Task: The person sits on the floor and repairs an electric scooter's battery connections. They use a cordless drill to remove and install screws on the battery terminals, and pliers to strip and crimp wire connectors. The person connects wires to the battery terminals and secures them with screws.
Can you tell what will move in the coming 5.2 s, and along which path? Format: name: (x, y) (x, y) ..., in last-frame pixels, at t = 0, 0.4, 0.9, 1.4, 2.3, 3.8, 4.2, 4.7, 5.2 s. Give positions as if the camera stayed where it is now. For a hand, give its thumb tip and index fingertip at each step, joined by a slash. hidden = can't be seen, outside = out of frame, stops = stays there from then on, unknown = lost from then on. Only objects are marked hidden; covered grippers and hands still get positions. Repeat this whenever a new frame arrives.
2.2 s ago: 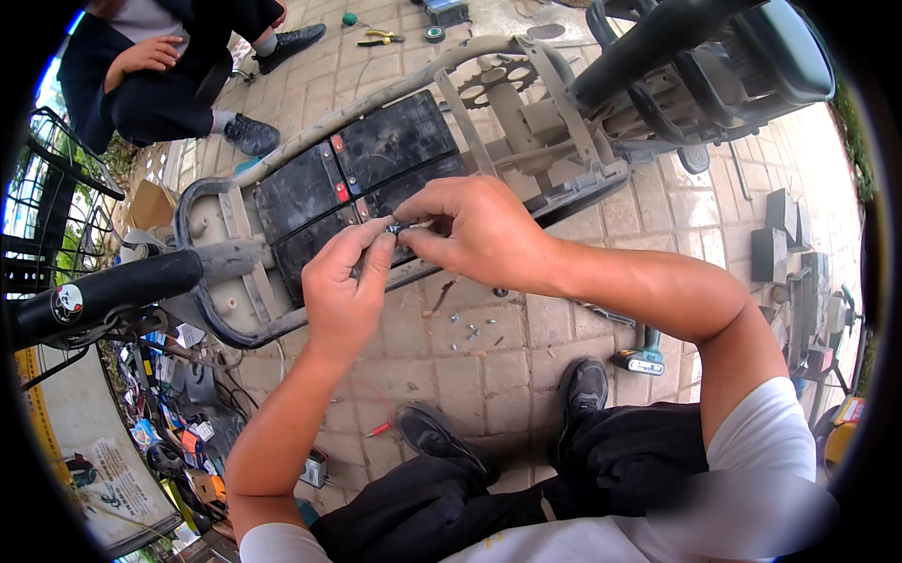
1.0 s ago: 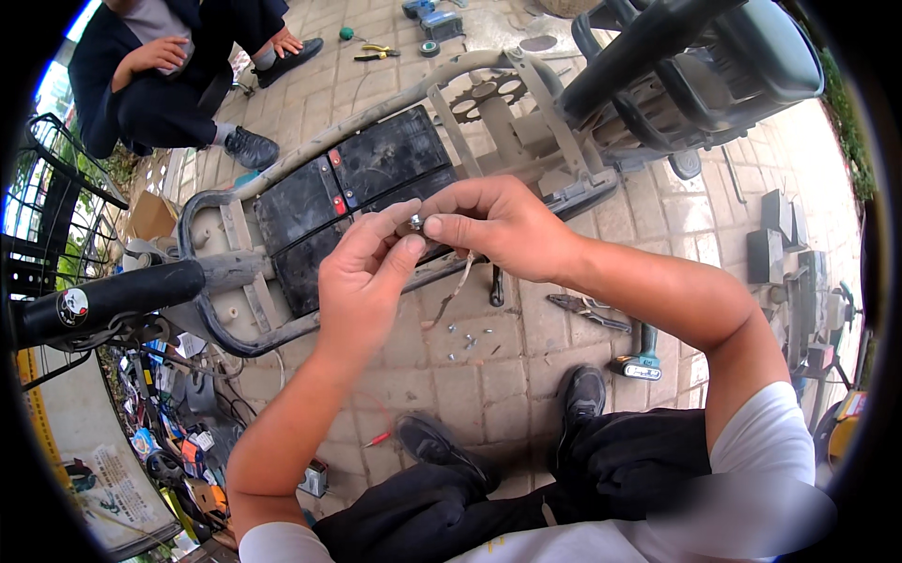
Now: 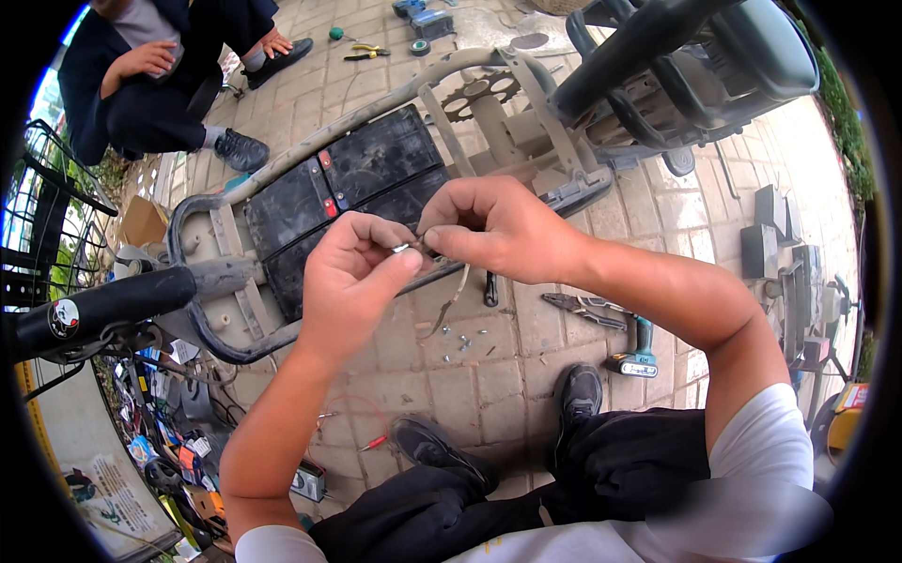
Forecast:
pliers with black striped handles: (582, 308) (582, 308) (582, 308) (579, 306) (577, 305) (574, 251) (570, 252) (569, 243) (563, 239)
short whitish wire: (465, 273) (465, 285) (458, 311) (466, 214) (468, 239) (461, 237) stops
left hand: (404, 254)/(394, 234) (408, 253)/(414, 264) (412, 275)/(421, 290) (429, 290)/(432, 295) (419, 269)/(438, 273) (452, 293)/(453, 283) (457, 293)/(452, 278) (439, 283)/(443, 270) (447, 284)/(448, 270)
right hand: (434, 238)/(433, 239) (454, 267)/(450, 254) (444, 279)/(448, 267) (452, 284)/(446, 273) (599, 323)/(600, 313) (684, 266)/(679, 234) (690, 263)/(688, 239) (693, 253)/(687, 225) (686, 239)/(681, 214)

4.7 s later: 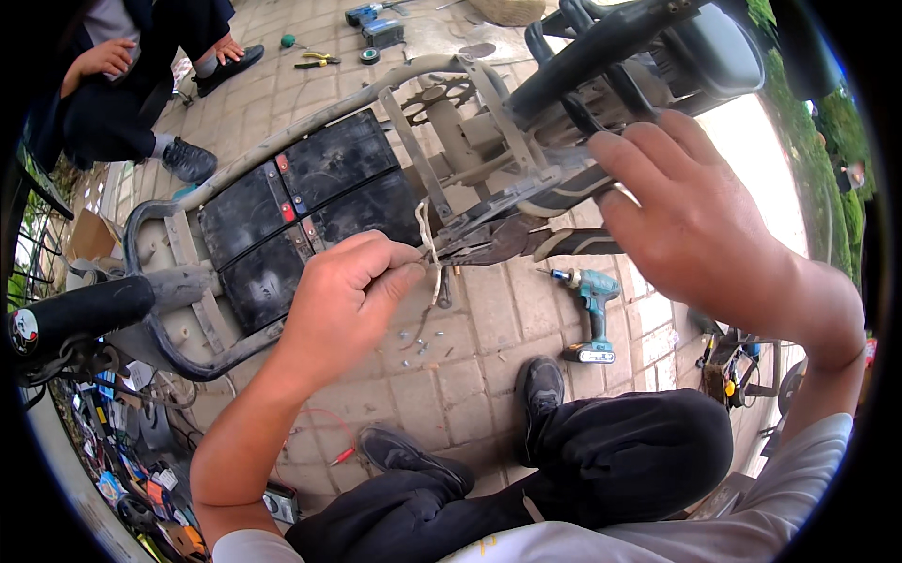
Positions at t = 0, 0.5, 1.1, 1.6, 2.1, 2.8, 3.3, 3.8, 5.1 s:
pliers with black striped handles: (533, 231) (529, 226) (531, 242) (532, 256) (537, 261) (516, 273) (508, 271) (519, 260) (512, 218)
left hand: (409, 277)/(412, 264) (418, 277)/(417, 264) (417, 289)/(423, 275) (425, 299)/(425, 288) (417, 285)/(418, 273) (420, 254)/(423, 253) (414, 262)/(419, 250) (394, 287)/(418, 268) (461, 240)/(409, 264)
right hand: (649, 231)/(642, 206) (643, 218)/(637, 195) (648, 237)/(644, 222) (642, 258)/(644, 237) (611, 286)/(623, 265) (553, 323)/(566, 303) (542, 314)/(545, 293) (597, 260)/(594, 253) (542, 269)/(555, 259)

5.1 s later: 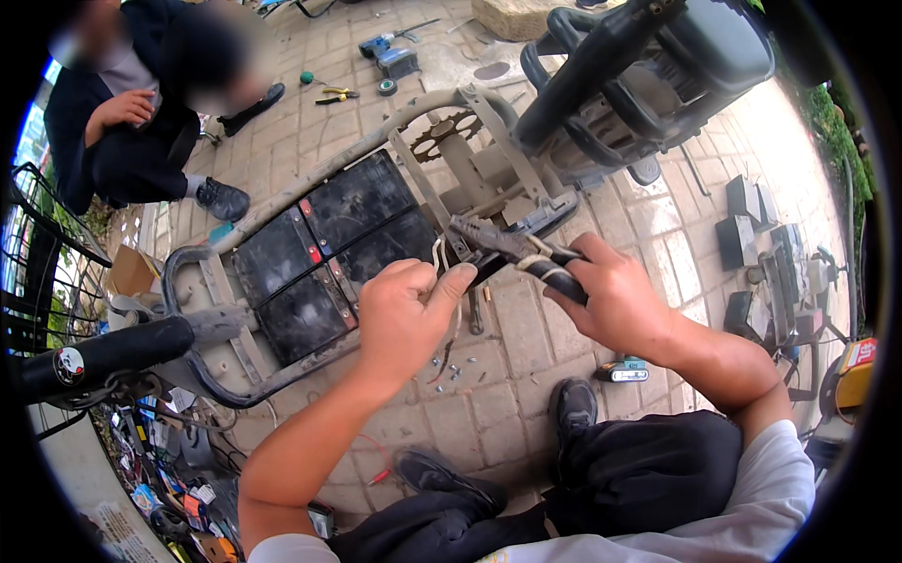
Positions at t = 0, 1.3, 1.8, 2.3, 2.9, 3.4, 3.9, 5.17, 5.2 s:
pliers with black striped handles: (524, 252) (524, 228) (549, 267) (546, 267) (541, 272) (538, 276) (547, 270) (538, 280) (538, 277)
short whitish wire: (443, 256) (454, 289) (438, 247) (433, 243) (433, 246) (430, 241) (445, 253) (437, 250) (436, 247)
left hand: (473, 279)/(426, 303) (453, 277)/(460, 267) (450, 280)/(454, 269) (448, 287)/(451, 270) (451, 287)/(445, 284) (472, 288)/(447, 284) (474, 287)/(463, 287) (473, 292)/(439, 294) (474, 289)/(437, 293)
right hand: (558, 300)/(571, 288) (560, 275)/(556, 254) (612, 283)/(598, 262) (606, 284)/(595, 262) (604, 295)/(599, 281) (599, 302)/(601, 296) (586, 314)/(592, 294) (595, 302)/(601, 298) (594, 301)/(600, 298)

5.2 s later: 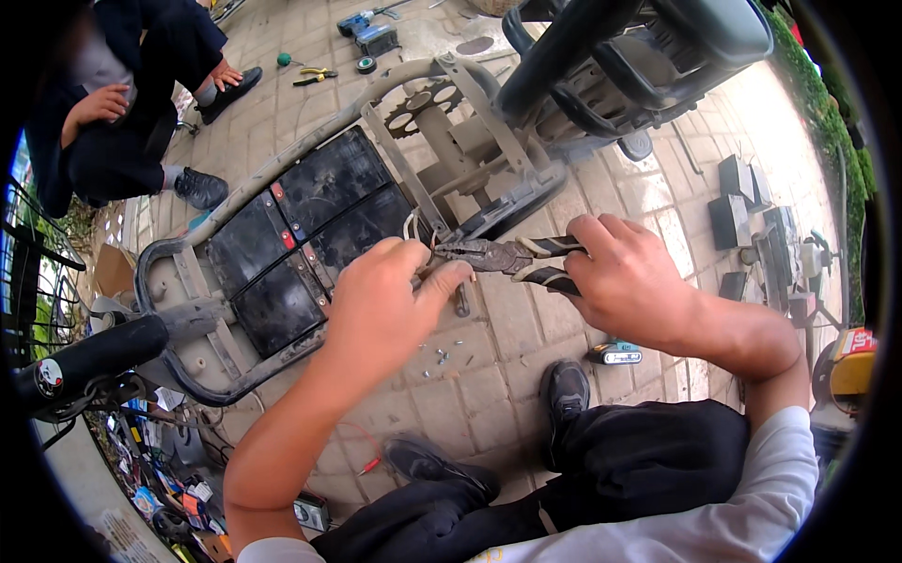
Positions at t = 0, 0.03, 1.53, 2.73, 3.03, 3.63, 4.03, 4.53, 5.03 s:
pliers with black striped handles: (524, 259) (524, 256) (553, 341) stops
short whitish wire: (413, 228) (413, 225) (424, 341) (417, 335) (414, 340) (424, 308) (426, 304) (427, 298) (429, 296)
small silver screw with washer: hidden hidden hidden hidden hidden (342, 245) (348, 257) (351, 258) (359, 261)
left hand: (454, 273)/(417, 276) (455, 270)/(415, 275) (338, 270)/(342, 271) (338, 286)/(341, 243) (326, 286)/(329, 239) (346, 281)/(346, 248) (340, 277)/(328, 250) (348, 275)/(343, 246) (359, 276)/(354, 248)
right hand: (588, 283)/(594, 278) (587, 282)/(593, 278) (364, 292)/(364, 278) (373, 303)/(363, 284) (353, 292)/(337, 278) (346, 251)/(344, 246) (356, 266)/(354, 258) (360, 267)/(356, 266) (365, 265)/(361, 268)

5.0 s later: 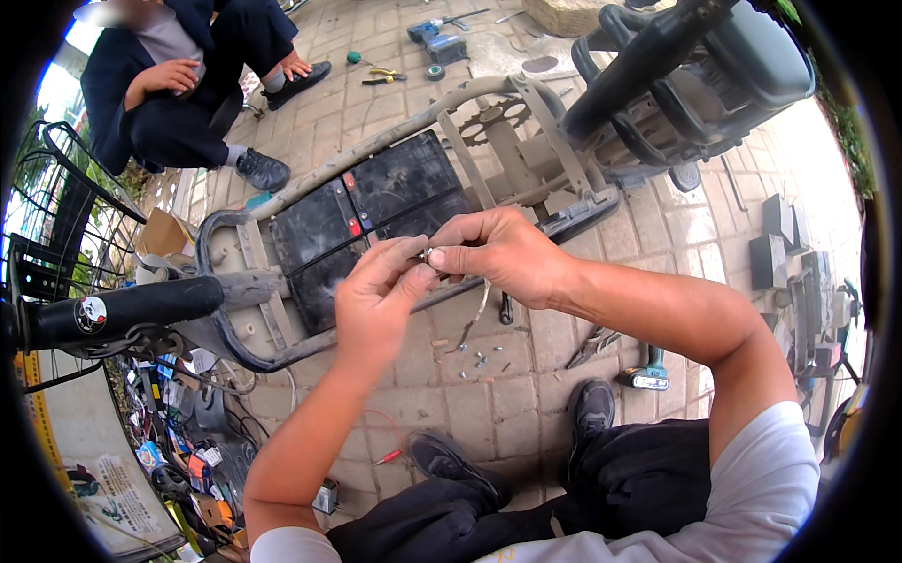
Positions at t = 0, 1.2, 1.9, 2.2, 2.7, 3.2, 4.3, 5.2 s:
short whitish wire: (486, 294) (452, 294) (454, 318) (455, 320) (462, 329) (486, 322) (477, 332) (481, 337)
small silver screw with washer: (427, 253) (402, 245) (391, 267) (389, 277) (399, 278) (409, 285) (402, 312) (414, 297)
left hand: (424, 268)/(423, 241) (398, 257)/(392, 234) (391, 274)/(389, 265) (394, 281)/(391, 270) (400, 288)/(399, 273) (403, 295)/(404, 280) (408, 292)/(425, 283) (410, 274)/(426, 274)
right hand: (433, 257)/(427, 260) (417, 259)/(408, 249) (407, 288)/(392, 257) (414, 287)/(406, 263) (424, 281)/(420, 272) (428, 287)/(420, 277) (450, 300)/(447, 283) (446, 292)/(450, 289)

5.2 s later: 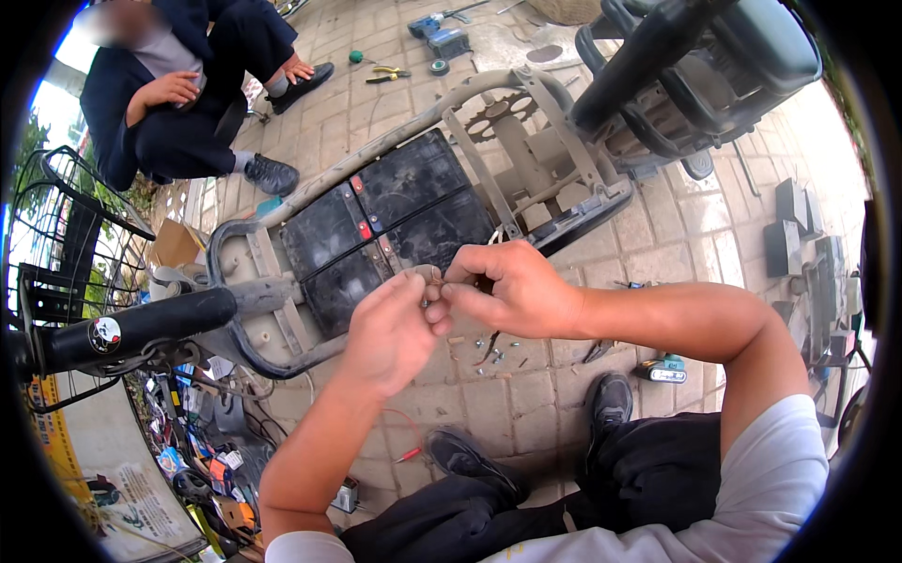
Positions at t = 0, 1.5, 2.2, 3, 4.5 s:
left hand: (419, 278)/(435, 278) (414, 295)/(424, 283) (407, 280)/(405, 279) (413, 279)/(418, 282) (427, 309)/(422, 293)

